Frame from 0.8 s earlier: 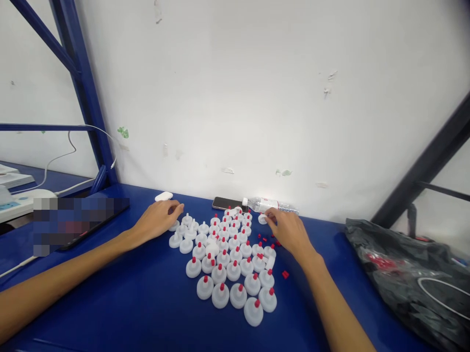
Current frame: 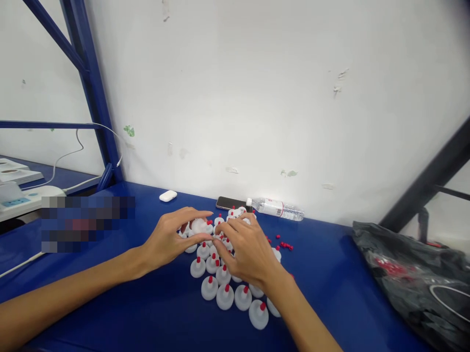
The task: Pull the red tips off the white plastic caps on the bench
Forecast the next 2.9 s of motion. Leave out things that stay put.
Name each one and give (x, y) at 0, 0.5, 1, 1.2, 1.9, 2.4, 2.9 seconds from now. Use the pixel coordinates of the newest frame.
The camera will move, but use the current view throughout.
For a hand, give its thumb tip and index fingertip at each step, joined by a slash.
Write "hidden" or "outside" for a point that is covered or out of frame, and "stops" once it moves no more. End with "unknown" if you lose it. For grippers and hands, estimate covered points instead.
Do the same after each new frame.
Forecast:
white plastic cap: (199, 227) (202, 241) (196, 243) (190, 256) (178, 204) (180, 213) (180, 215)
left hand: (209, 233)/(209, 216) (211, 251)/(214, 233) (211, 250)/(200, 260) (204, 248)/(193, 266) (187, 198)/(186, 198) (186, 209)/(184, 207) (189, 207)/(187, 205)
right hand: (215, 238)/(217, 237) (212, 242)/(219, 254) (207, 242)/(221, 264) (200, 246)/(207, 271) (271, 223)/(277, 225) (268, 230)/(275, 234) (270, 232)/(287, 252)

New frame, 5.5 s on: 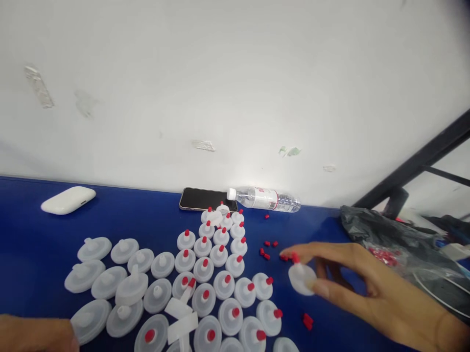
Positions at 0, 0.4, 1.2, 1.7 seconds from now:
white plastic cap: (302, 279) (268, 269) (272, 206) (252, 229)
small red tip: (295, 258) (281, 253) hidden hidden
right hand: (307, 288)/(292, 259) (271, 285)/(261, 257) (284, 210)/(292, 228) (289, 215)/(294, 235)

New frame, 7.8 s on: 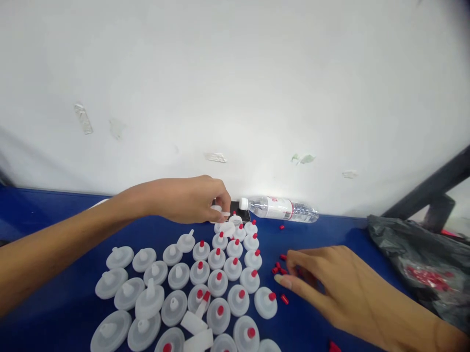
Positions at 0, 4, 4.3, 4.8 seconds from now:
left hand: (227, 220)/(226, 223) (302, 320)/(293, 301) unknown
right hand: (281, 276)/(303, 292) (303, 277)/(312, 286) unknown

